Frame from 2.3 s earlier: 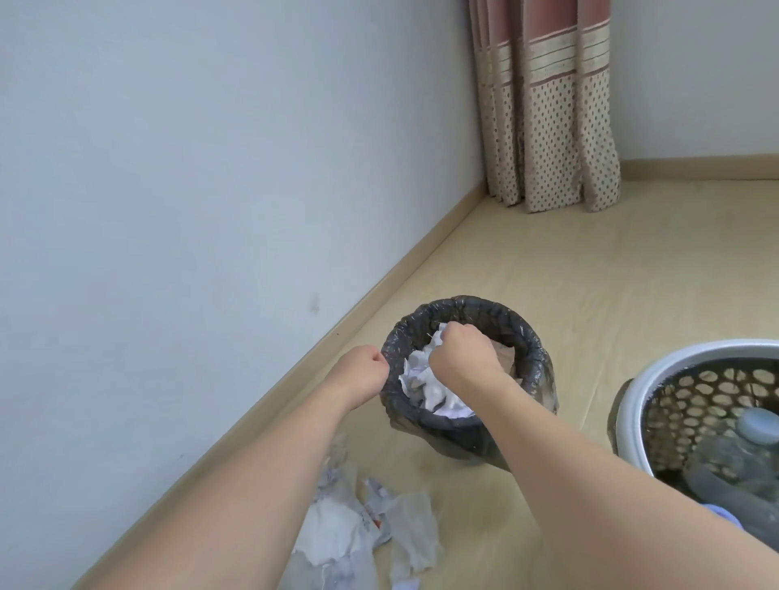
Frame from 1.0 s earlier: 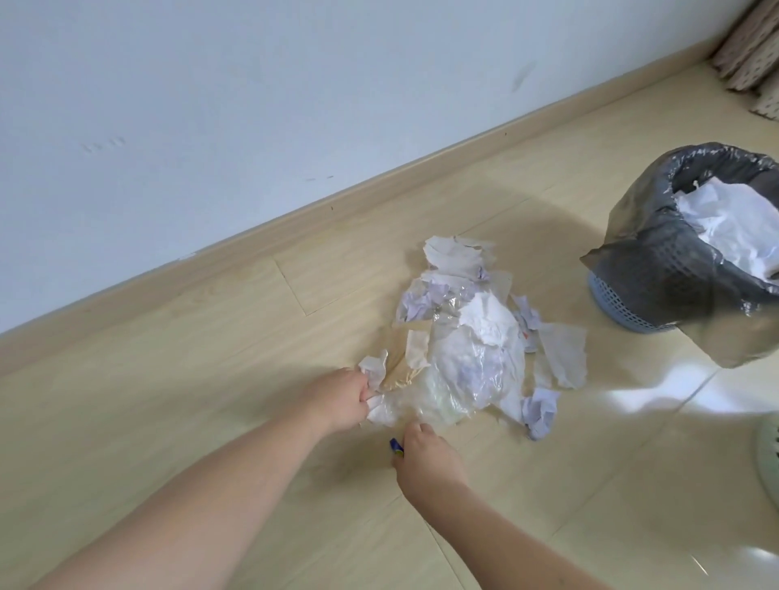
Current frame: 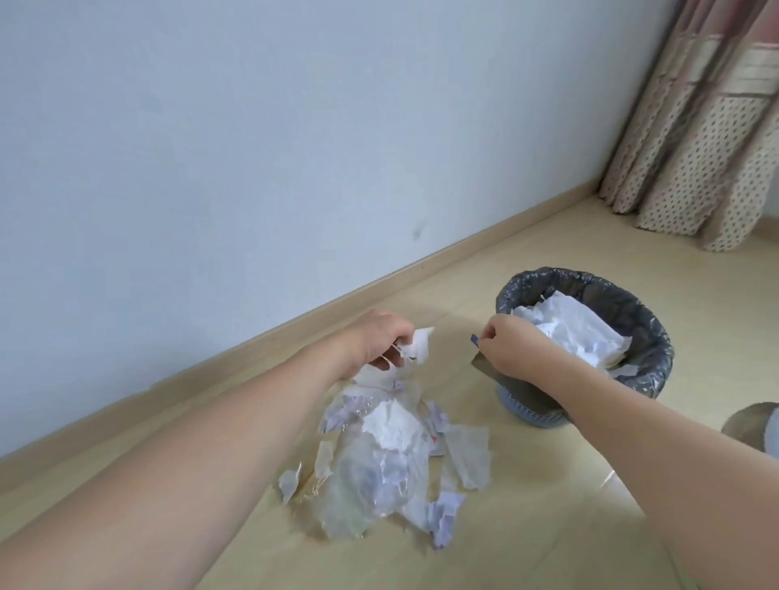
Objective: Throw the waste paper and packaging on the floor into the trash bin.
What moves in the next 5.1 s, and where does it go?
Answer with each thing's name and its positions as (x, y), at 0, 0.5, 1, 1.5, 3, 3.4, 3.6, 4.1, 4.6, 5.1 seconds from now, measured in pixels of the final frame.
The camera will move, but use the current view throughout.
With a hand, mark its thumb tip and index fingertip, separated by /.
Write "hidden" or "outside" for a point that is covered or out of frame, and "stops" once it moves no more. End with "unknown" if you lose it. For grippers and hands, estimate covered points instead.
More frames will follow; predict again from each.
small blue wrapper: (475, 339) (588, 319) (587, 344) (587, 344) (587, 344) (587, 344) (587, 344) hidden hidden hidden
white paper scrap: (416, 346) (560, 304) hidden hidden hidden hidden hidden hidden hidden hidden
small grayish paper scrap: (288, 484) (288, 484) (288, 484) (288, 484) (296, 398) (457, 303) (536, 273) hidden hidden hidden
thin white tissue piece: hidden hidden hidden hidden (395, 377) (534, 283) (579, 290) hidden hidden hidden
tan crumpled paper: (321, 465) (321, 465) (321, 465) (321, 465) (321, 465) (321, 465) (321, 465) (321, 465) (321, 465) (294, 476)
left hand: (411, 341)/(403, 340) (539, 301)/(539, 308) (469, 301)/(475, 308) (267, 403)/(273, 412) (289, 398)/(283, 414) (436, 307)/(444, 321) (518, 276)/(522, 290) (512, 296)/(517, 305) (280, 394)/(280, 399) (229, 480)/(237, 485)
right hand: (484, 339)/(487, 348) (602, 328)/(599, 326) (556, 307)/(554, 302) (348, 411)/(340, 398) (371, 377)/(380, 391) (571, 279)/(562, 288) (628, 301)/(622, 300) (602, 307)/(590, 306) (353, 384)/(350, 359) (299, 476)/(306, 456)

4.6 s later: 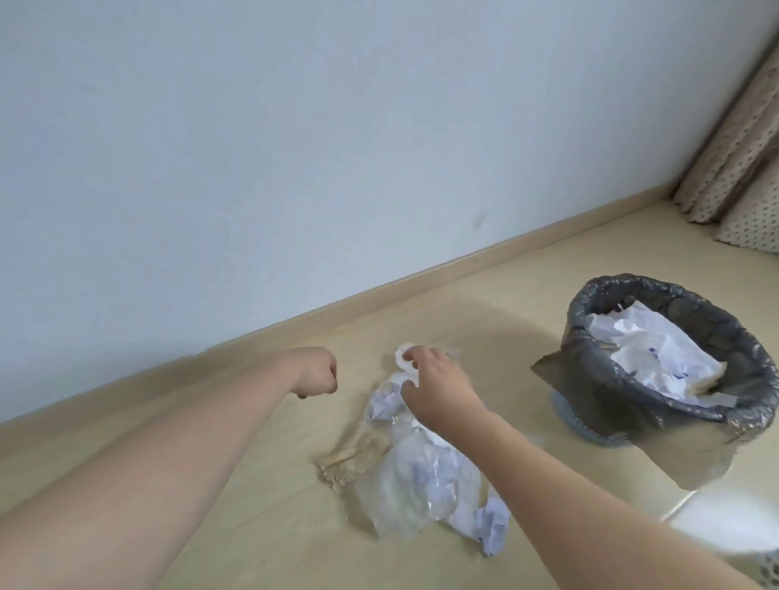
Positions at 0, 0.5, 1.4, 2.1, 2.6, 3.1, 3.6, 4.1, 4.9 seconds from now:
tan crumpled paper: (353, 460) (333, 464) (395, 390) (503, 322) (694, 276) (652, 322) (658, 364) stops
small translucent white scrap: hidden hidden (351, 463) (426, 365) (648, 274) hidden hidden hidden hidden
large white tissue: (438, 423) (438, 423) (438, 423) (438, 423) (438, 423) (438, 423) (438, 423) (438, 411) (458, 405)
left hand: (331, 382)/(330, 387) (272, 460)/(278, 465) (340, 460)/(336, 458) (414, 362)/(412, 366) (620, 277)/(624, 278) (601, 309)/(615, 314) (394, 358)/(406, 364) (368, 471)/(356, 482) (383, 460)/(377, 455)
right hand: (409, 380)/(406, 354) (341, 466)/(348, 446) (403, 398)/(404, 406) (521, 316)/(516, 321) (720, 295)/(722, 312) (684, 321)/(698, 333) (507, 349)/(492, 331) (442, 445)/(445, 432) (468, 388)/(463, 388)

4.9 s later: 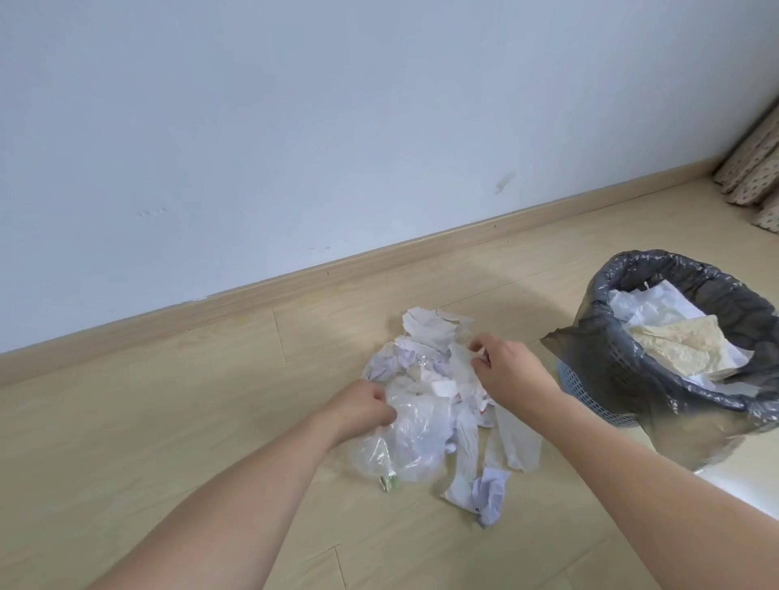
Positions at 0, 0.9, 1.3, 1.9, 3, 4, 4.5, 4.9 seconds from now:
translucent plastic bag: (404, 438) (586, 237) (708, 340) hidden hidden hidden hidden hidden
large white tissue: (466, 371) (714, 292) (716, 307) (670, 338) stops
clear plastic film: hidden hidden hidden hidden (357, 444) (342, 404) (413, 303) (594, 210)
torn white tissue: hidden hidden hidden hidden (431, 379) (431, 365) (506, 366) (671, 267)
left hand: (385, 417)/(379, 412) (586, 214)/(620, 198) (716, 324)/(726, 317) (650, 379)/(652, 359) (375, 425)/(364, 388) (329, 386)/(329, 399) (406, 301)/(392, 309) (584, 181)/(585, 174)
right hand: (480, 354)/(474, 354) outside/(773, 287) outside (767, 363)/(761, 361) (455, 398)/(443, 369) (448, 358)/(472, 367) (524, 351)/(539, 357) (714, 253)/(694, 270)

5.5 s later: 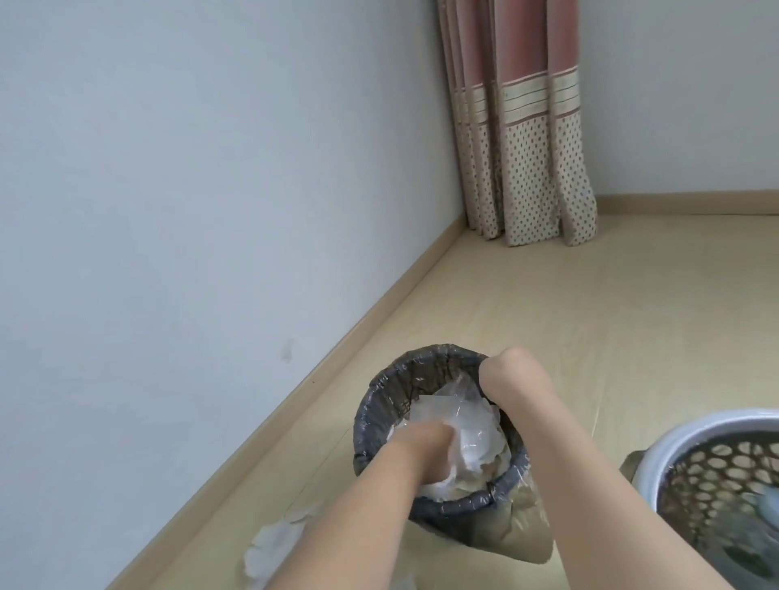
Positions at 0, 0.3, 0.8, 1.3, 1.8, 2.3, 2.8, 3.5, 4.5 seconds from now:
clear plastic film: (465, 423) (466, 443) (422, 452) stops
long green wrapper: outside outside outside outside outside outside outside outside (306, 447)
white paper piece: hidden hidden hidden hidden hidden (345, 589) outside outside (398, 420)
left hand: (436, 459)/(438, 458) (454, 448)/(454, 451) (350, 411)/(370, 405) outside outside outside outside outside (291, 438)/(300, 436)
right hand: (503, 376)/(498, 382) (490, 399)/(486, 404) (401, 412)/(399, 409) (300, 574)/(296, 552) outside (325, 581)/outside outside outside (415, 412)/(408, 426)

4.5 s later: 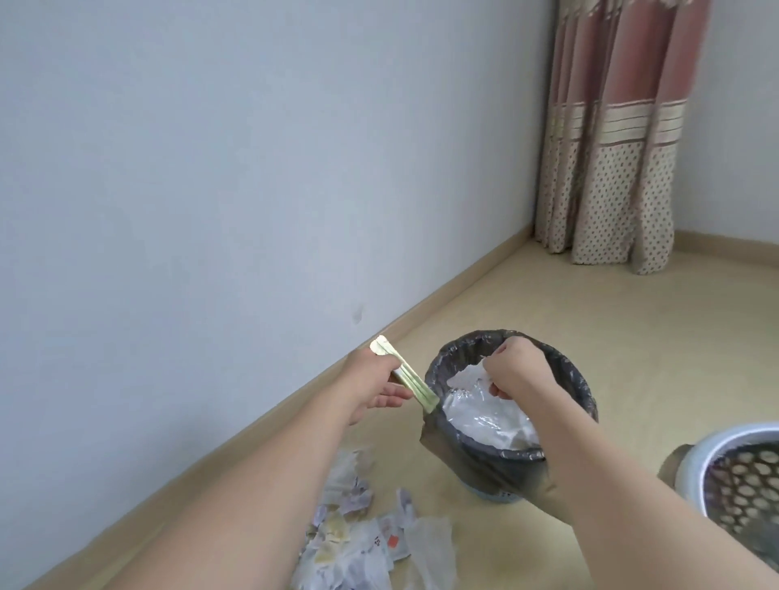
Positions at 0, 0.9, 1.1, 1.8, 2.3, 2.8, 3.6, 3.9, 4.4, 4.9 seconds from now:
long green wrapper: (405, 373) (485, 397) stops
white paper piece: (472, 377) (536, 406) (536, 406) (536, 406) (536, 406) hidden hidden hidden hidden hidden
long white tissue strip: outside outside outside (354, 570) (351, 470) (458, 380) hidden hidden hidden hidden
small white tissue scrap: hidden hidden hidden (402, 563) (421, 445) hidden hidden hidden hidden hidden
left hand: (395, 363)/(396, 366) (332, 528)/(338, 535) outside outside (302, 483)/(304, 486) (437, 375)/(442, 385) (396, 408)/(410, 404) (449, 498)/(444, 488) (468, 542)/(490, 521) (353, 553)/(365, 531)
right hand: (501, 368)/(492, 377) (384, 475)/(377, 472) (411, 569)/(410, 558) (415, 553)/(415, 556) (425, 427)/(431, 434) (543, 407)/(533, 404) (494, 393)/(485, 389) (513, 410)/(503, 406) (506, 414)/(502, 414) (418, 554)/(412, 538)

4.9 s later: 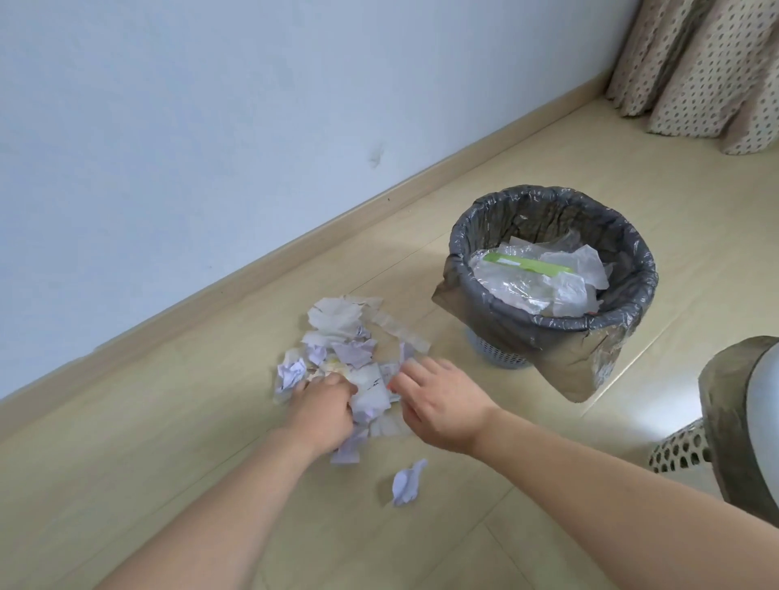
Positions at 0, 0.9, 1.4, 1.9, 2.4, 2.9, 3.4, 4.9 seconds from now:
crumpled lavender paper: (407, 483) (512, 209) (579, 257) (579, 257) (579, 257) (579, 257) hidden hidden
small crumpled white paper: hidden (432, 224) (513, 273) (505, 262) stops
flat grayish tissue sheet: (428, 404) (428, 404) (428, 404) (430, 405) (431, 405) (428, 404) (489, 292) (596, 277)
small thin tissue scrap: (389, 425) (389, 425) (389, 425) (389, 425) (379, 417) (366, 407) (401, 277) hidden
left hand: (343, 399)/(357, 382) (411, 214)/(432, 213) (500, 250)/(527, 245) (363, 355)/(379, 356) (372, 467)/(375, 456) (355, 412)/(355, 417) (395, 280)/(399, 286) (348, 401)/(350, 405)
right hand: (410, 407)/(405, 393) (520, 226)/(523, 246) (595, 288)/(604, 283) (412, 377)/(396, 355) (446, 442)/(443, 437) (438, 405)/(448, 414) (507, 238)/(503, 271) (437, 424)/(429, 409)

